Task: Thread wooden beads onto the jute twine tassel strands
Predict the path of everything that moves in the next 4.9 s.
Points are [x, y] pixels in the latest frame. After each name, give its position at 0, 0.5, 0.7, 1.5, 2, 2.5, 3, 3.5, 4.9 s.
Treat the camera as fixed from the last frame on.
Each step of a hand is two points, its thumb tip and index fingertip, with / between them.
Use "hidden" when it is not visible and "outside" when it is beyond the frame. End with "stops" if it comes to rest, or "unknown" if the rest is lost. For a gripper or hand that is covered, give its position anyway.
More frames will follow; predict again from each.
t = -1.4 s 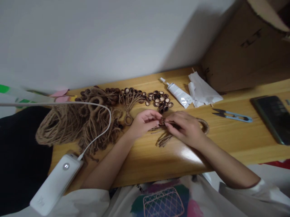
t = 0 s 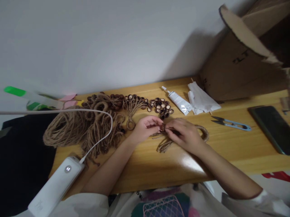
right hand: [167, 129]/[166, 130] [167, 129]/[166, 131] [167, 129]/[165, 131] [168, 129]/[166, 130] [167, 129]/[166, 130] [168, 129]/[165, 130] [168, 131]/[167, 124] [167, 128]/[165, 120] [166, 128]/[164, 122]

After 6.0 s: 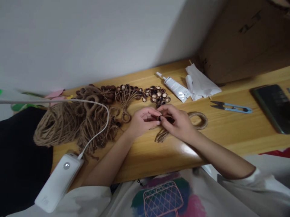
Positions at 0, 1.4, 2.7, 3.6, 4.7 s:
dark wooden bead: [160, 119] [160, 118] [158, 114] stops
left hand: [162, 124]/[158, 117] [162, 124]/[159, 116] [160, 119]/[159, 111] stops
right hand: [162, 118]/[158, 112] [164, 118]/[159, 113] [170, 115]/[164, 112] [165, 118]/[158, 117] [164, 118]/[159, 117]

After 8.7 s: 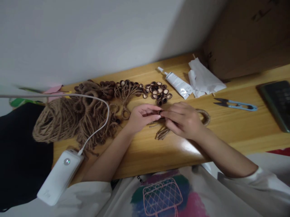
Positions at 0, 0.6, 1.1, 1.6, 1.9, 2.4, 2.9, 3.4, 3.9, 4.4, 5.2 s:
right hand: [166, 118]/[160, 117] [167, 117]/[161, 117] [166, 118]/[161, 117] [166, 118]/[161, 118] [165, 118]/[161, 117] [165, 118]/[160, 117] [171, 116]/[165, 111] [181, 103]/[180, 105] [177, 109]/[172, 110] [166, 116]/[161, 115] [166, 116]/[161, 116]

